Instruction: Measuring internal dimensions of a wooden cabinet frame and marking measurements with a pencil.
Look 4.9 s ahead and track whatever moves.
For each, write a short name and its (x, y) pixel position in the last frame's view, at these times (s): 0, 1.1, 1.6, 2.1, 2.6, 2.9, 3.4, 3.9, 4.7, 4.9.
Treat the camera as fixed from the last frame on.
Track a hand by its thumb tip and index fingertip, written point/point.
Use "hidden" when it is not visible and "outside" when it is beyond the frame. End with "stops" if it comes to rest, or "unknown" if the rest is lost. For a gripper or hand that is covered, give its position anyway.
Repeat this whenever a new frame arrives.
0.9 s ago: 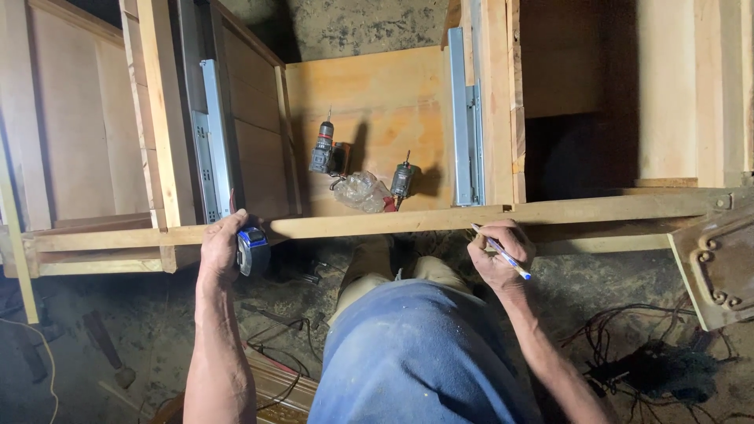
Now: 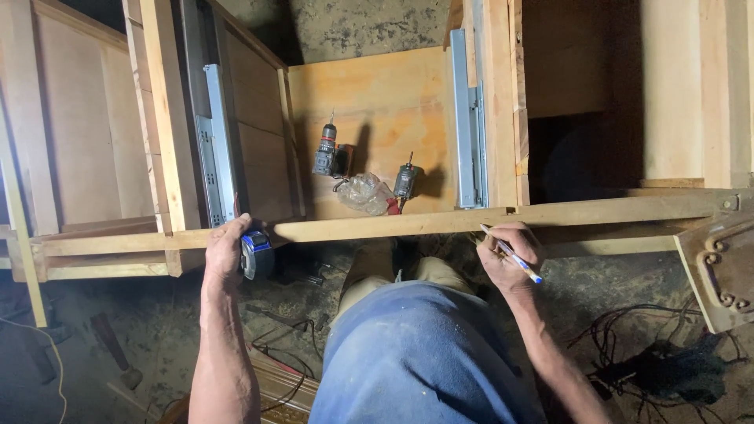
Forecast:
blue and black tape measure: (257, 254) (257, 255) (256, 256) (255, 255) (256, 255) (257, 255) (256, 255) (290, 283) (337, 358) (332, 349)
blue and white pen: (512, 254) (493, 253) (494, 254) (495, 252) (507, 253) (498, 256) (503, 253) (495, 291) (400, 359) (411, 385)
left hand: (251, 215)/(262, 224) (249, 215)/(257, 226) (248, 216)/(258, 224) (247, 216)/(259, 223) (248, 216)/(259, 223) (247, 216)/(259, 223) (248, 215)/(259, 221) (297, 244)/(305, 259) (380, 365)/(361, 356) (381, 368)/(365, 356)
right hand: (493, 232)/(489, 235) (470, 233)/(467, 237) (470, 234)/(469, 238) (472, 234)/(469, 239) (481, 235)/(479, 238) (473, 235)/(473, 237) (478, 233)/(478, 237) (467, 276)/(462, 260) (398, 344)/(399, 349) (394, 362)/(400, 364)

